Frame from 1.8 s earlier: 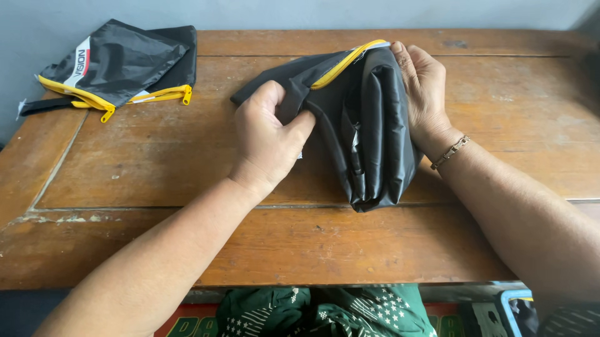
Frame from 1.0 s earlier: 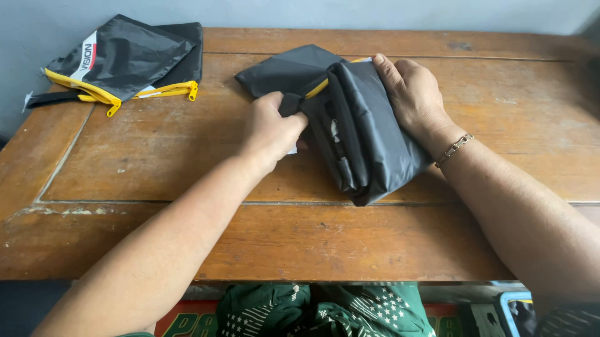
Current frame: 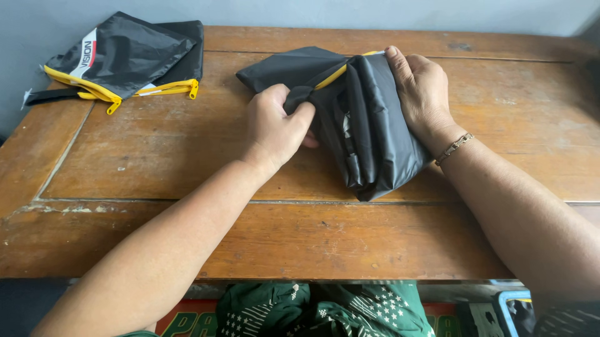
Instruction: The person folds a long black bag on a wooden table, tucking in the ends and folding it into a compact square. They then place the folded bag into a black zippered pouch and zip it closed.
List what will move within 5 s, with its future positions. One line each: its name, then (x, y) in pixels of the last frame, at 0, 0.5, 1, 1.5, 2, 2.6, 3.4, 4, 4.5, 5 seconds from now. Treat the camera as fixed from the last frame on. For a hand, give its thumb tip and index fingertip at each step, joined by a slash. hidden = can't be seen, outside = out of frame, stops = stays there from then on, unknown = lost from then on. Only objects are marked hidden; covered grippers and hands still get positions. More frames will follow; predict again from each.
folded black bag: (370, 126) (373, 125) (357, 117) (357, 107) (370, 121) (365, 144) (361, 149) (355, 164) (353, 174) (352, 165)
black pouch with yellow zipper: (298, 68) (307, 62) (312, 53) (322, 38) (338, 33) (344, 24) (337, 21) (311, 28) stops
left hand: (306, 108)/(288, 121) (354, 84)/(345, 81) (341, 107)/(296, 79) (333, 104)/(302, 60) (358, 122)/(323, 75) (371, 126)/(331, 83) (358, 113)/(327, 74) (352, 117)/(331, 86) (353, 114)/(334, 86) (358, 114)/(331, 88)
right hand: (390, 48)/(412, 86) (394, 45)/(411, 83) (398, 44)/(406, 75) (392, 66)/(414, 3) (401, 77)/(381, 58) (375, 106)/(384, 74) (350, 95)/(391, 90) (371, 103)/(386, 109) (358, 92)/(378, 101) (365, 100)/(378, 100)

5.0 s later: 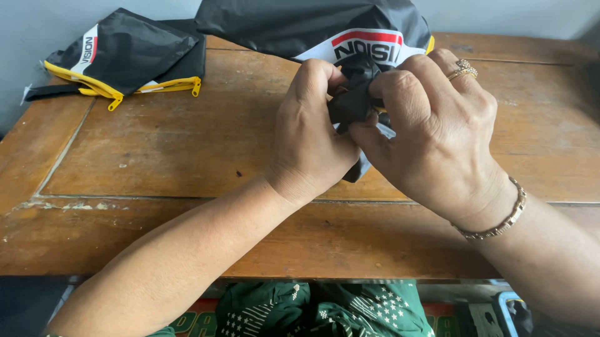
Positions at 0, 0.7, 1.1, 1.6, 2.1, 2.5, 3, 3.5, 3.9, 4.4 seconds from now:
folded black bag: (359, 164) (365, 124) (364, 116) (358, 117) (368, 120) (385, 132) (384, 126) (380, 126) (378, 130) (374, 129)
black pouch with yellow zipper: (317, 24) (352, 27) (331, 34) (327, 42) (327, 48) (322, 58) stops
left hand: (365, 113)/(339, 86) (347, 114)/(310, 74) (334, 105)/(312, 59) (324, 93)/(302, 68) (303, 86)/(305, 83) (322, 100)/(304, 100) (315, 96)/(307, 76) (322, 95)/(307, 87) (313, 96)/(301, 97) (333, 106)/(298, 92)
right hand: (373, 99)/(387, 99) (391, 103)/(415, 33) (406, 105)/(402, 41) (373, 92)/(394, 56) (388, 95)/(403, 58) (401, 101)/(399, 65) (397, 98)/(405, 58) (389, 99)/(400, 61) (384, 103)/(393, 63) (378, 102)/(394, 64)

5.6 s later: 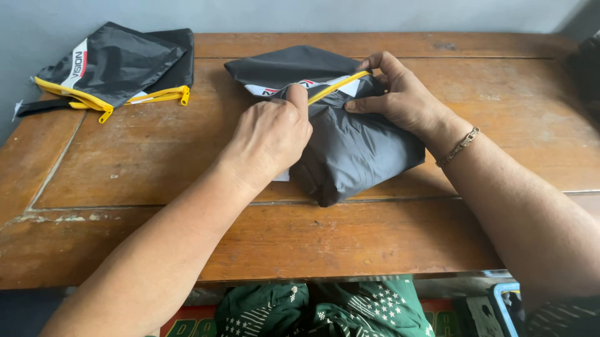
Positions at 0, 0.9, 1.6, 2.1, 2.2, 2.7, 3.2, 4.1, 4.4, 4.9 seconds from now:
folded black bag: (356, 140) (355, 124) (332, 117) (325, 110) (321, 111) (306, 107) (309, 113) (312, 124) (313, 128) (292, 121)
black pouch with yellow zipper: (295, 69) (316, 62) (313, 41) (304, 28) (300, 30) (293, 13) (293, 30) (305, 48) (303, 54) (293, 41)
left hand: (294, 112)/(292, 111) (331, 118)/(267, 81) (322, 102)/(309, 74) (310, 91)/(290, 50) (304, 87)/(279, 43) (279, 82)/(274, 38) (290, 92)/(277, 43) (302, 101)/(285, 57) (300, 90)/(288, 68) (279, 81)/(262, 56)
right hand: (350, 109)/(359, 74) (358, 90)/(383, 45) (344, 88)/(396, 31) (378, 52)/(400, 25) (370, 59)/(397, 31) (387, 45)/(402, 36) (372, 54)/(387, 60) (366, 85)/(384, 88) (367, 87)/(377, 93) (351, 107)/(362, 105)

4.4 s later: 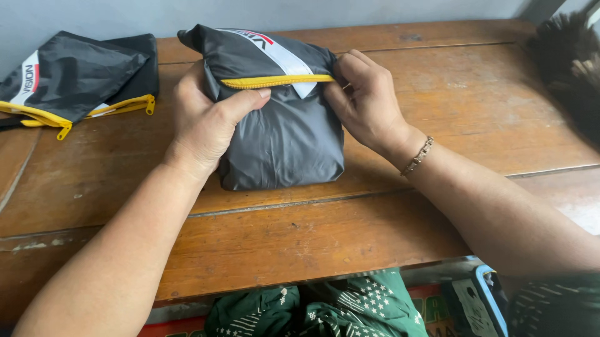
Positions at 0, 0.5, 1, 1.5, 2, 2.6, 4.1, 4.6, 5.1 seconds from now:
folded black bag: (283, 129) (260, 124) (287, 132) (285, 136) (294, 140) (300, 140) (296, 128) (317, 131) (338, 152)
black pouch with yellow zipper: (265, 54) (253, 42) (290, 46) (284, 47) (280, 52) (275, 58) (267, 41) (300, 21) (318, 9)
left hand: (265, 92)/(251, 70) (241, 84)/(221, 59) (276, 109)/(243, 48) (209, 67)/(205, 104) (236, 101)/(235, 115) (239, 104)/(243, 121) (238, 82)/(247, 49) (245, 116)/(260, 37) (255, 134)/(259, 52)
right hand: (335, 83)/(346, 89) (320, 106)/(331, 103) (322, 103)/(307, 79) (317, 111)/(311, 77) (319, 115)/(312, 90) (315, 118)/(306, 81) (318, 79)/(303, 55) (345, 64)/(327, 48) (364, 66)/(350, 66)

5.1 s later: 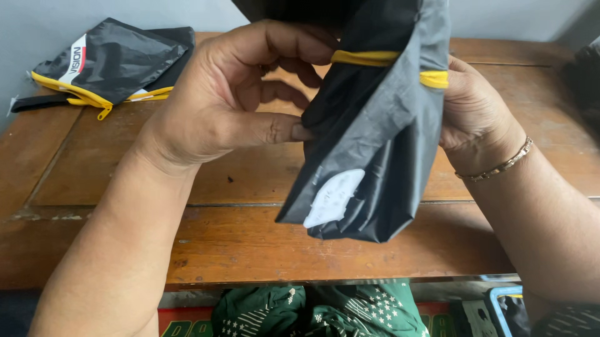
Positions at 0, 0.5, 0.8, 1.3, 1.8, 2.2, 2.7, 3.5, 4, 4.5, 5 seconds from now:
folded black bag: (380, 159) (414, 153) (402, 153) (372, 153) (355, 150) (330, 123) (330, 117) (341, 116) (335, 124) (328, 128) (334, 106)
black pouch with yellow zipper: (380, 21) (346, 23) (335, 16) (327, 20) (323, 23) (335, 26) (340, 30) (340, 36) (329, 43) (318, 42) (302, 33)
left hand: (310, 135)/(323, 56) (361, 130)/(342, 106) (336, 116)/(333, 84) (307, 115)/(311, 93) (320, 86)/(288, 102) (274, 46)/(238, 85) (308, 79)/(266, 72) (328, 125)/(292, 57) (323, 114)/(282, 71) (302, 99)/(273, 84) (320, 104)/(309, 67)
right hand: (411, 78)/(396, 77) (396, 83)/(381, 77) (396, 85)/(381, 77) (382, 86)/(365, 75) (384, 88)/(360, 73) (371, 70)/(357, 54) (371, 71)/(363, 45) (363, 83)/(366, 51) (353, 100)/(358, 57) (353, 107)/(352, 67) (381, 77)/(373, 77)

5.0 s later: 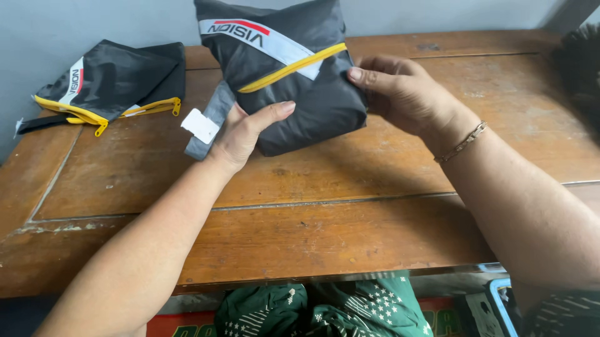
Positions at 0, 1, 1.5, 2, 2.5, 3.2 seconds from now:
folded black bag: (309, 105) (369, 87) (309, 126) (305, 127) (322, 130) (329, 113)
black pouch with yellow zipper: (272, 39) (283, 56) (190, 84) (188, 116) (171, 111) (204, 65)
left hand: (294, 104)/(282, 70) (242, 54)/outside (289, 176)/(260, 132) (276, 135)/(286, 132) (283, 142)/(268, 120) (304, 119)/(273, 120)
right hand: (352, 74)/(346, 75) (355, 100)/(370, 59) (324, 131)/(309, 123) (304, 147)/(298, 137) (330, 146)/(314, 109) (318, 124)/(330, 94)

